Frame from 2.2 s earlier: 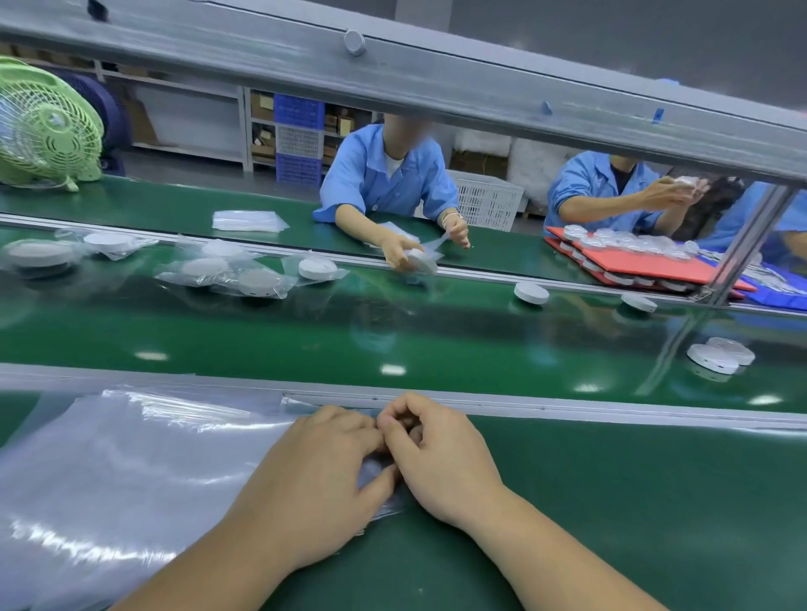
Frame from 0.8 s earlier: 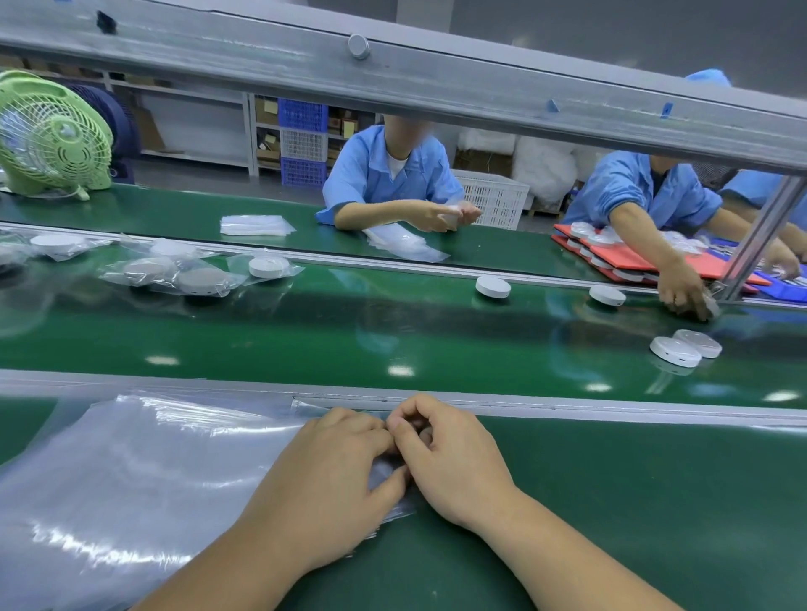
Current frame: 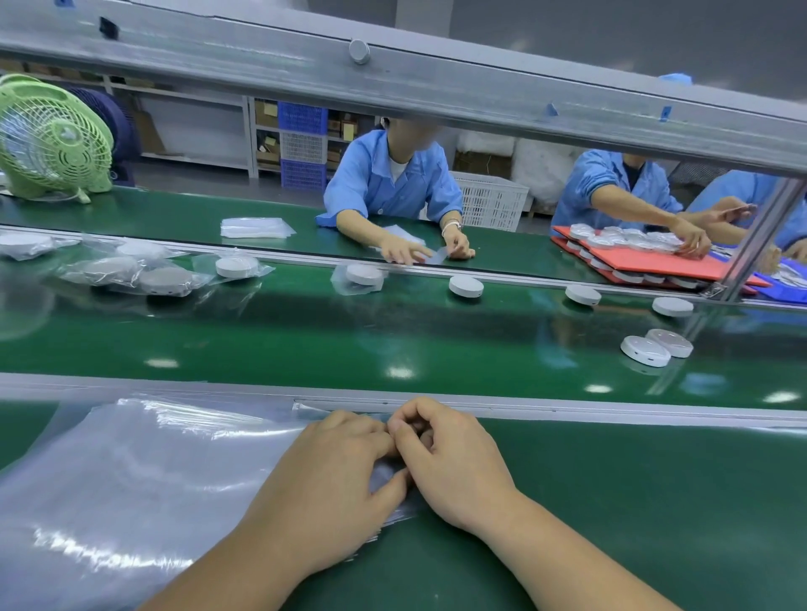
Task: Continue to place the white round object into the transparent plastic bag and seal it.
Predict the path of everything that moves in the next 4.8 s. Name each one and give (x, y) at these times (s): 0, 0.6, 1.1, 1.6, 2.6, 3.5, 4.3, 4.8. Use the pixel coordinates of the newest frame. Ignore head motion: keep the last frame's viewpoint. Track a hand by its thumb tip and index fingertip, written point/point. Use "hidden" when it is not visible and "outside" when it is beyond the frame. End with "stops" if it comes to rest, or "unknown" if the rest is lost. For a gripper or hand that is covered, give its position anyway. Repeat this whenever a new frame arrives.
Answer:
white round disc: (646, 352) (646, 352) (646, 352) (646, 352) (646, 352) (646, 352) (466, 331) (442, 427)
left hand: (410, 463)/(416, 441) (409, 463)/(415, 445) (409, 464)/(414, 448) (409, 465)/(412, 454) (409, 466)/(415, 452) (417, 463)/(417, 446) (413, 471)/(440, 450) (382, 418)/(396, 422)
right hand: (396, 426)/(393, 427) (396, 424)/(394, 428) (396, 424)/(394, 428) (395, 423)/(393, 427) (396, 423)/(396, 426) (438, 374)/(436, 369) (460, 341)/(470, 322) (460, 446)/(422, 415)

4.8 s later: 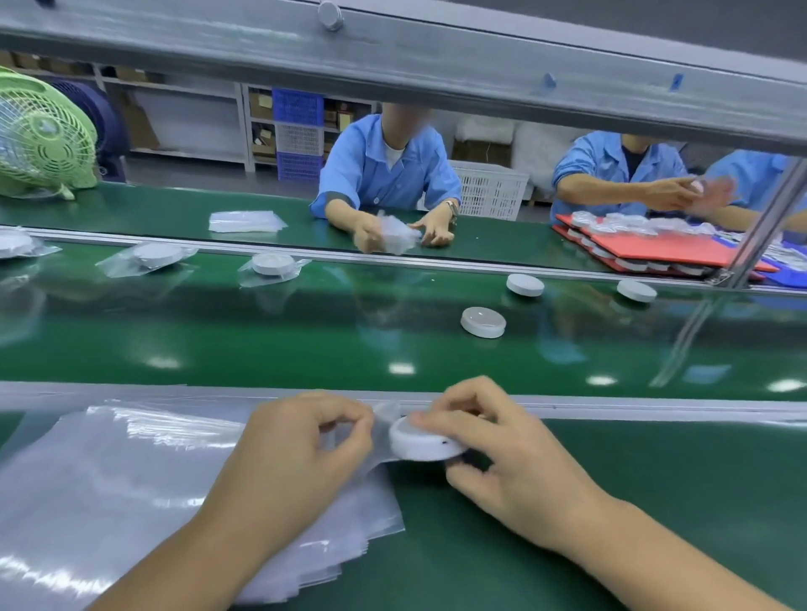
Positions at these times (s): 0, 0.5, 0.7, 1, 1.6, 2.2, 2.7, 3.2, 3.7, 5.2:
white round disc: (425, 440) (358, 426) (402, 399) (407, 264) stops
white round disc: (483, 322) (483, 322) (483, 322) (483, 322) (410, 350) (427, 443) (404, 302) (175, 316) stops
transparent plastic bag: (376, 438) (374, 442) (406, 397) (403, 262) stops
transparent plastic bag: hidden hidden hidden hidden (306, 429) hidden (409, 308) (349, 308) stops
left hand: (368, 423)/(383, 427) (374, 385)/(369, 374) (384, 396)/(369, 367) (419, 460)/(425, 424) (378, 442)/(374, 453) (456, 448)/(433, 404) (406, 444)/(401, 405) (409, 468)/(415, 444) (410, 476)/(380, 489) (407, 481)/(411, 450)
right hand: (454, 450)/(412, 418) (389, 442)/(380, 407) (412, 332)/(440, 370) (423, 275)/(426, 285) (457, 333)/(440, 328) (442, 438)/(431, 418) (459, 284)/(449, 293) (394, 338)/(381, 349) (430, 415)/(417, 434) (402, 450)/(392, 447)

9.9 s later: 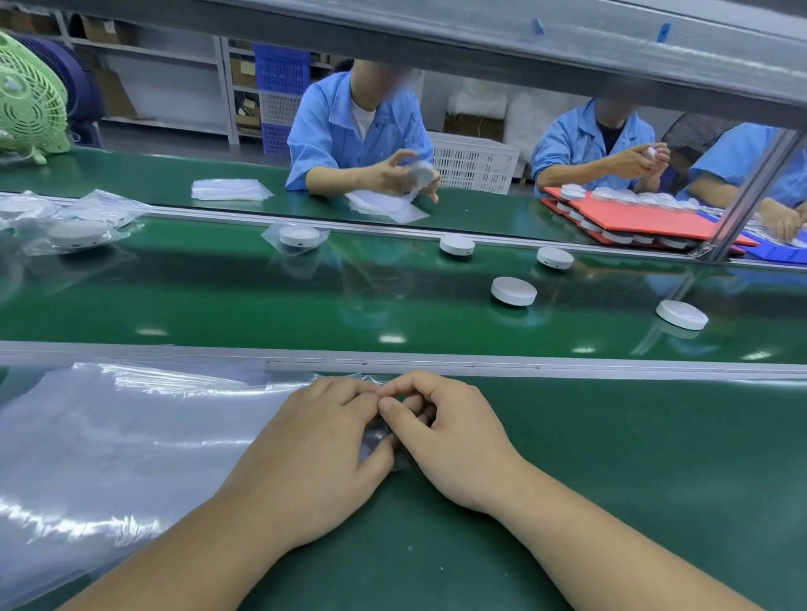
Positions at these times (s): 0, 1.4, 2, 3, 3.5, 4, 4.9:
white round disc: (513, 291) (443, 277) (411, 386) (411, 271) (433, 243) (416, 240) (416, 240)
white round disc: (682, 315) (682, 315) (682, 315) (682, 315) (585, 303) (535, 298) (409, 412)
transparent plastic bag: hidden hidden (368, 399) (408, 263) (428, 242) (419, 244) (419, 244)
transparent plastic bag: hidden hidden hidden hidden hidden (345, 387) (408, 406)
left hand: (393, 428)/(401, 405) (380, 404)/(388, 397) (375, 382)/(385, 380) (388, 408)/(385, 374) (375, 415)/(360, 449) (371, 391)/(368, 395) (439, 381)/(428, 359)
right hand: (387, 404)/(378, 400) (434, 301)/(438, 294) (458, 408)/(425, 396) (450, 268)/(456, 273) (462, 272)/(472, 279) (529, 310)/(531, 293) (430, 402)/(407, 400)

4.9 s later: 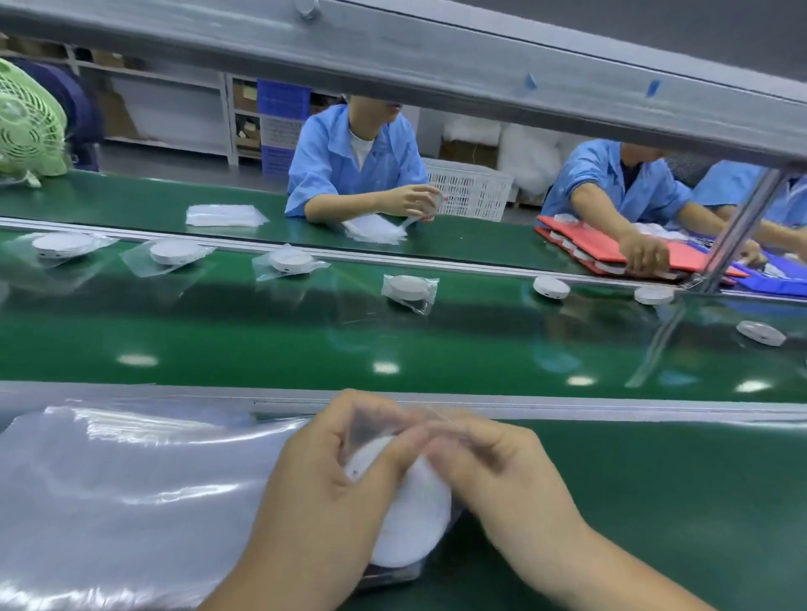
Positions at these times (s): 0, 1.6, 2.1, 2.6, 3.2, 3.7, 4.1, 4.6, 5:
white round disc: (397, 501) (172, 266) stops
transparent plastic bag: (397, 485) (171, 273) stops
stack of transparent plastic bags: (151, 506) (151, 506) (151, 506) (111, 508) (114, 499) (169, 486) (171, 491) (198, 496) (198, 503)
left hand: (431, 442)/(420, 417) (360, 470)/(334, 468) (352, 469)/(332, 469) (363, 468)/(366, 448) (347, 448)/(336, 422) (152, 507)/(119, 417) (132, 497)/(83, 413) (121, 492)/(75, 413) (154, 506)/(123, 402)

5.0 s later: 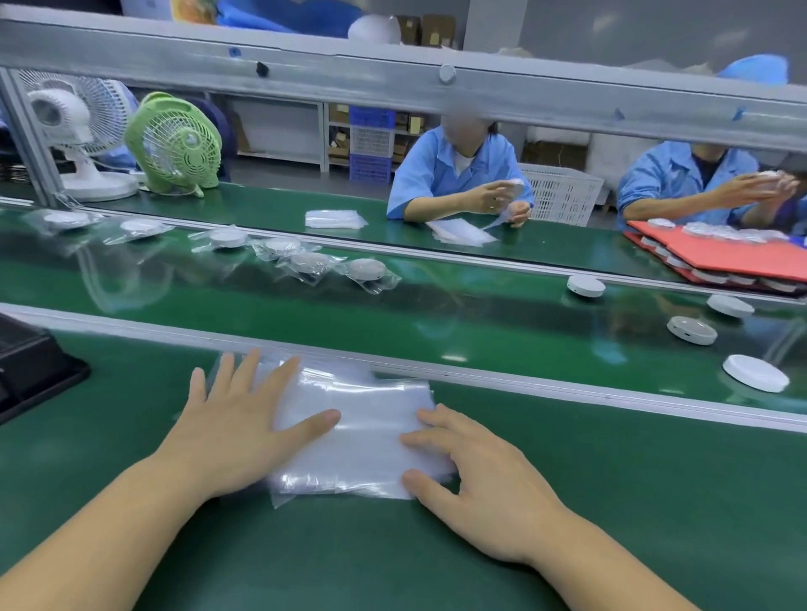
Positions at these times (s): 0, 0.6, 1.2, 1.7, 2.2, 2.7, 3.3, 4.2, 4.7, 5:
white round disc: (755, 373) (755, 373) (755, 373) (755, 373) (755, 373) (755, 373) (594, 335) (496, 333) (434, 281) (465, 268)
white round disc: (692, 330) (692, 330) (692, 330) (692, 330) (692, 330) (692, 330) (692, 330) (692, 330) (692, 330) (479, 266)
transparent plastic bag: hidden hidden hidden hidden hidden hidden (453, 419) (487, 388) (427, 286) (467, 264)
stack of transparent plastic bags: (334, 431) (321, 438) (318, 439) (324, 438) (322, 434) (312, 429) stops
left hand: (330, 412)/(296, 350) (355, 393)/(338, 357) (351, 378)/(332, 336) (446, 406)/(421, 400) (502, 444)/(501, 436) (483, 453)/(475, 462) (461, 438)/(464, 444) (500, 367)/(480, 345) (483, 438)/(490, 418) (465, 451)/(468, 479)
right hand: (409, 478)/(400, 428) (411, 465)/(404, 430) (413, 457)/(407, 429) (473, 403)/(465, 404) (542, 384)/(529, 405) (510, 384)/(505, 396) (577, 349)/(590, 333) (487, 359)/(483, 350) (457, 275)/(447, 297) (456, 305)/(471, 304)

